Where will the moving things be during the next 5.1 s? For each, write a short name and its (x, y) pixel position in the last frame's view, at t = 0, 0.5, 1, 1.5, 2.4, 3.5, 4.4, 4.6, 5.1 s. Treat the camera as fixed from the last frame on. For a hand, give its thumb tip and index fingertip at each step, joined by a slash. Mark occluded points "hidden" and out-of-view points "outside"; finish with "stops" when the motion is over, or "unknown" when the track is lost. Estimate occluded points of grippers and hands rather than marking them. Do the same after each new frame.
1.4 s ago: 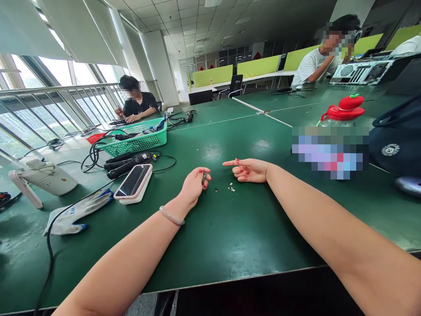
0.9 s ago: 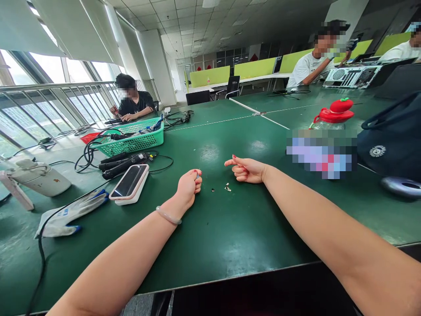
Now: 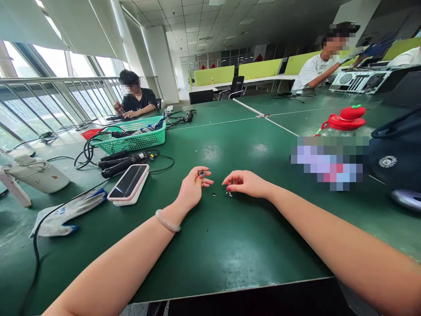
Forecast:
small blue circuit board: (201, 175) (214, 181) (218, 185) (218, 185) (220, 185) (220, 187) (213, 183) (214, 185) (217, 188)
left hand: (202, 175)/(207, 170) (217, 187)/(220, 180) (219, 190)/(224, 184) (219, 190)/(225, 184) (222, 190)/(227, 175) (221, 192)/(226, 176) (213, 186)/(217, 180) (216, 187)/(217, 182) (220, 192)/(217, 187)
right hand: (226, 190)/(225, 186) (229, 196)/(226, 196) (231, 188)/(225, 190) (229, 187)/(226, 188) (225, 183)/(223, 181) (226, 186)/(221, 182) (230, 189)/(231, 194) (231, 189)/(230, 194) (229, 186)/(228, 192)

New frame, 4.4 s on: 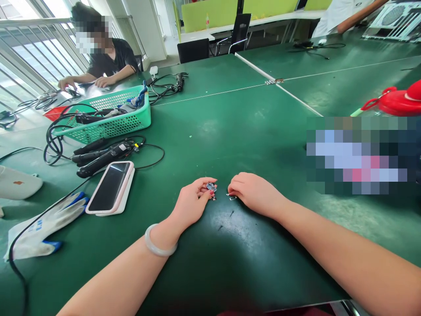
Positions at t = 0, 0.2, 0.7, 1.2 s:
small blue circuit board: (211, 187) (213, 189) (217, 193) (217, 196)
left hand: (212, 192)/(216, 182) (216, 193)/(216, 184) (220, 200)/(216, 191) (223, 203)/(216, 195)
right hand: (232, 191)/(232, 197) (233, 192)/(231, 197) (231, 191)/(230, 196) (224, 196)/(223, 199)

